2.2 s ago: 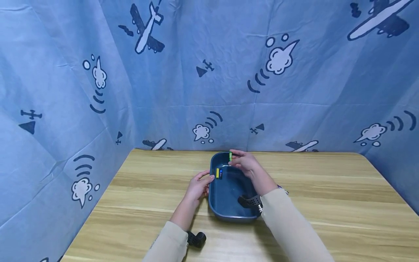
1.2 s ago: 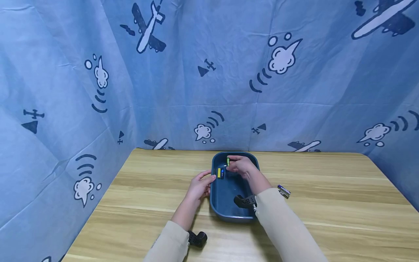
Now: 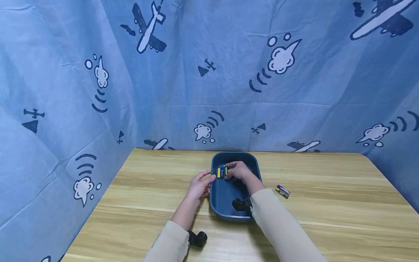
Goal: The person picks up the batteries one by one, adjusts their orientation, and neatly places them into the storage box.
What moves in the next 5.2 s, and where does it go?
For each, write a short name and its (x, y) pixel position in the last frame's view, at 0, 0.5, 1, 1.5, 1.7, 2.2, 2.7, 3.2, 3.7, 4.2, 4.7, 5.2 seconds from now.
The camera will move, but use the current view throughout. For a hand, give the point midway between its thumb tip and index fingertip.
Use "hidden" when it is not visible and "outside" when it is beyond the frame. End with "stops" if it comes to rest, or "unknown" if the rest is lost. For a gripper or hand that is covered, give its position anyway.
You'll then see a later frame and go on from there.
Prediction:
right hand: (232, 171) (232, 173) (231, 173) (232, 173) (232, 173) (231, 173) (232, 173) (233, 173) (233, 173) (242, 152) (280, 167) (287, 186)

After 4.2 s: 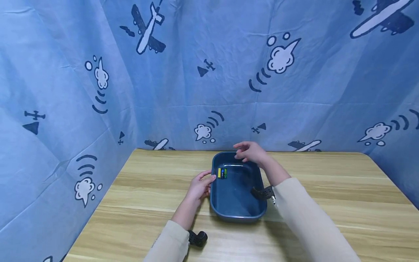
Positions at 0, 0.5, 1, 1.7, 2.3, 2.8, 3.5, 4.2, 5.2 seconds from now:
blue and silver battery: (284, 189) (284, 189) (284, 189) (285, 189) (285, 185) (279, 166) (266, 154) (252, 150) (240, 148)
right hand: (243, 152) (280, 167) (287, 186) (291, 191) (291, 187) (285, 166) (271, 153) (258, 150) (246, 149)

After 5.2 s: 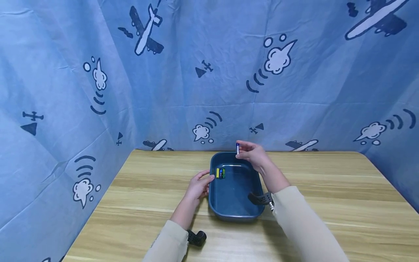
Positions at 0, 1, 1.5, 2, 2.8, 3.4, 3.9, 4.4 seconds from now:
blue and silver battery: (238, 148) (232, 155) (230, 160) (229, 167) (228, 170) stops
right hand: (244, 148) (238, 155) (235, 159) (234, 166) (235, 170) stops

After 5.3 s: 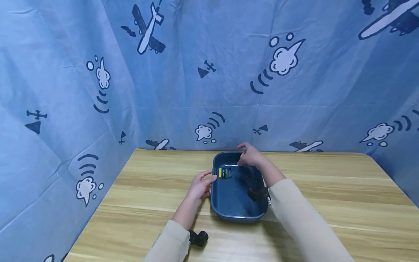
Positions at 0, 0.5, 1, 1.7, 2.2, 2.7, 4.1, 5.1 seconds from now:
black and gold battery: (283, 194) (283, 194) (283, 194) (283, 193) (284, 193) (283, 173) (262, 150) (249, 149)
right hand: (245, 156) (273, 160) (287, 192) (289, 195) (289, 195) (290, 174) (267, 151) (254, 150)

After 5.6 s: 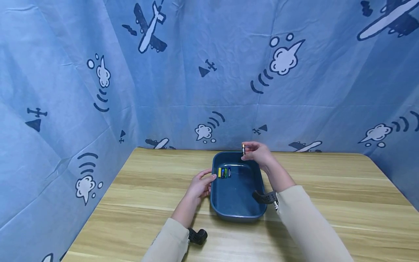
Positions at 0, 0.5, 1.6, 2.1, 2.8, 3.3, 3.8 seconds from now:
black and gold battery: (244, 150) (240, 153) (236, 161) (235, 167) (234, 171) stops
right hand: (250, 151) (246, 153) (242, 162) (241, 167) (241, 172) stops

